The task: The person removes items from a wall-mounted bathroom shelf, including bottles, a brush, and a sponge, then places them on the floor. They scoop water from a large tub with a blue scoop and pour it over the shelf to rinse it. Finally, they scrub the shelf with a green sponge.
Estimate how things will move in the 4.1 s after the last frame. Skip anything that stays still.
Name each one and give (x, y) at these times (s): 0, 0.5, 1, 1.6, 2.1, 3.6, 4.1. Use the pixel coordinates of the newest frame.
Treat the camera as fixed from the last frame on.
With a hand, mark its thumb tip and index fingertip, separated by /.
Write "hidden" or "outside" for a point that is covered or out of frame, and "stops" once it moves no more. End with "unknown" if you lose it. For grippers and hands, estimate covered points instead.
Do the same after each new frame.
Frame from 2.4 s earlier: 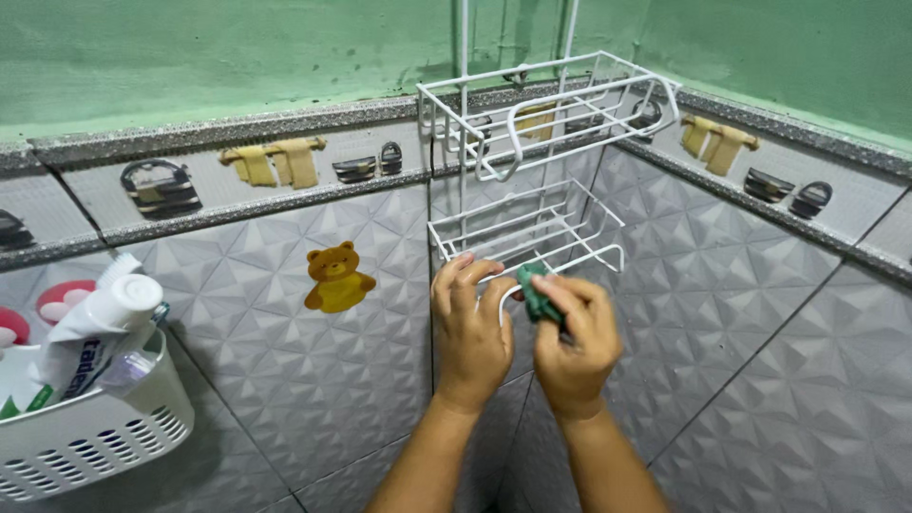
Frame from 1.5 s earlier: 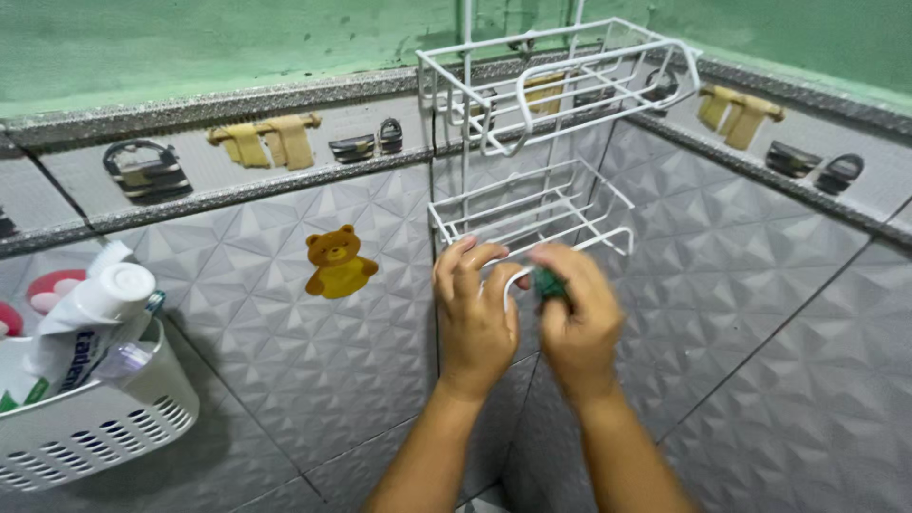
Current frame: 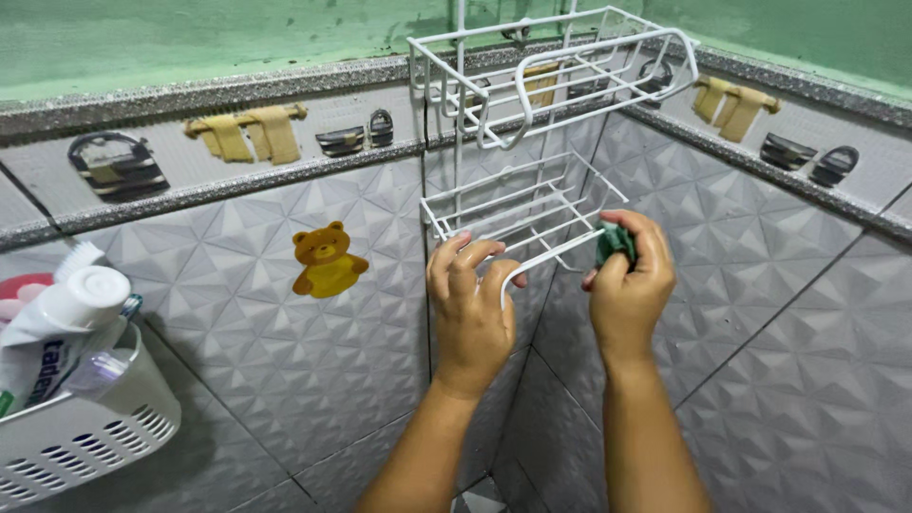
green sponge: (616, 245) (621, 247) (625, 262) (587, 257) (497, 239) (532, 249) (549, 240)
right hand: (621, 259)/(607, 216) (628, 261)/(603, 224) (626, 256)/(639, 226) (578, 279)/(588, 248) (516, 284)/(504, 248) (562, 258)/(533, 229) (576, 270)/(574, 262)

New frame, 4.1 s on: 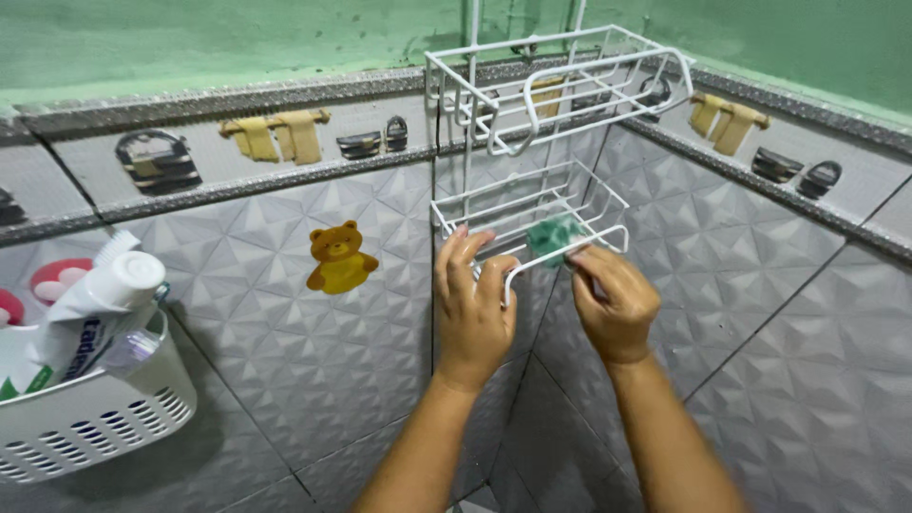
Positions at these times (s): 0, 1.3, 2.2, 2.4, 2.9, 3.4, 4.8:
green sponge: (554, 238) (457, 215) (449, 206) (454, 221) (447, 188) (520, 166) (537, 209)
left hand: (505, 284)/(511, 261) (475, 259)/(447, 237) (480, 264)/(454, 244) (480, 262)/(453, 242) (480, 258)/(456, 247) (477, 260)/(458, 249) (481, 261)/(465, 251)
right hand: (579, 267)/(578, 259) (474, 230)/(476, 218) (458, 224)/(460, 209) (471, 241)/(467, 228) (469, 176)/(476, 163) (544, 150)/(557, 147) (562, 202)/(565, 203)

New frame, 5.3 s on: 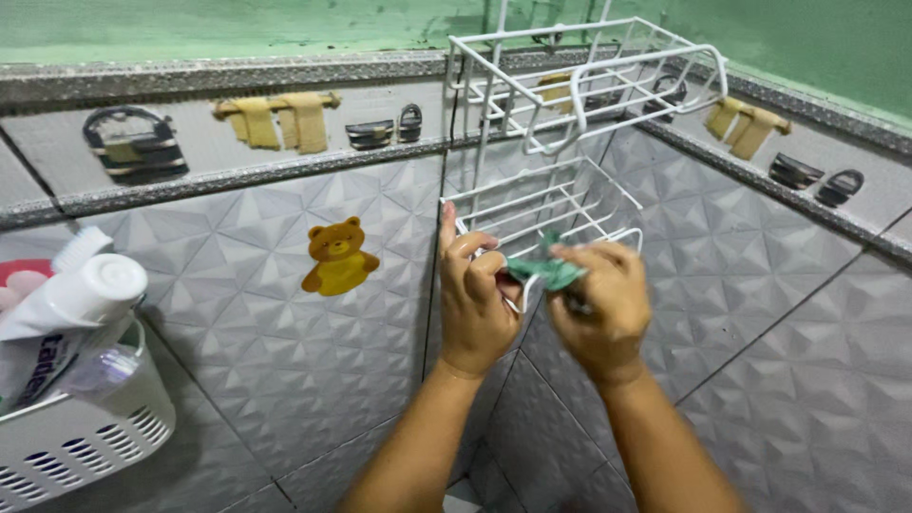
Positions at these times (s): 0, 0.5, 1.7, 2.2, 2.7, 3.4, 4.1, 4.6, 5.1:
green sponge: (544, 268) (567, 255) (567, 205) (554, 191) (500, 219) (639, 274) (624, 260) (631, 224) (612, 197)
left hand: (509, 267)/(497, 258) (509, 271)/(517, 254) (514, 269)/(523, 251) (514, 266)/(515, 264) (516, 265)/(518, 258) (532, 275)/(528, 288) (647, 339)/(623, 277) (610, 257)/(585, 209) (625, 255)/(584, 209)
right hand: (567, 273)/(567, 254) (554, 288)/(570, 287) (568, 261)/(564, 203) (537, 233)/(540, 195) (506, 252)/(506, 222) (661, 281)/(670, 251) (636, 249)/(636, 225) (646, 228)/(643, 196) (627, 190)/(614, 182)

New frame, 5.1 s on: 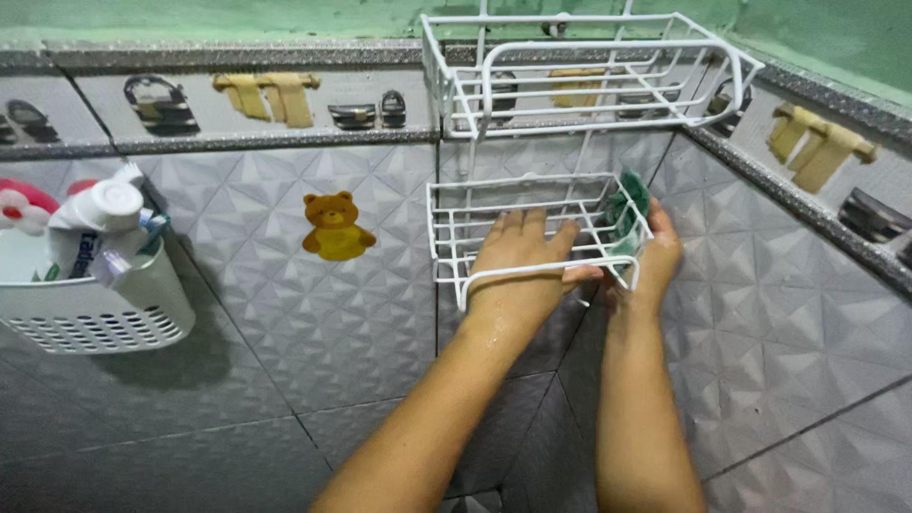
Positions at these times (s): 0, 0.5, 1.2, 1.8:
green sponge: (628, 214) (623, 232) (604, 251) (643, 281)
right hand: (646, 208)/(633, 197) (635, 216)/(631, 201) (607, 246)/(598, 231) (636, 264)/(632, 252)

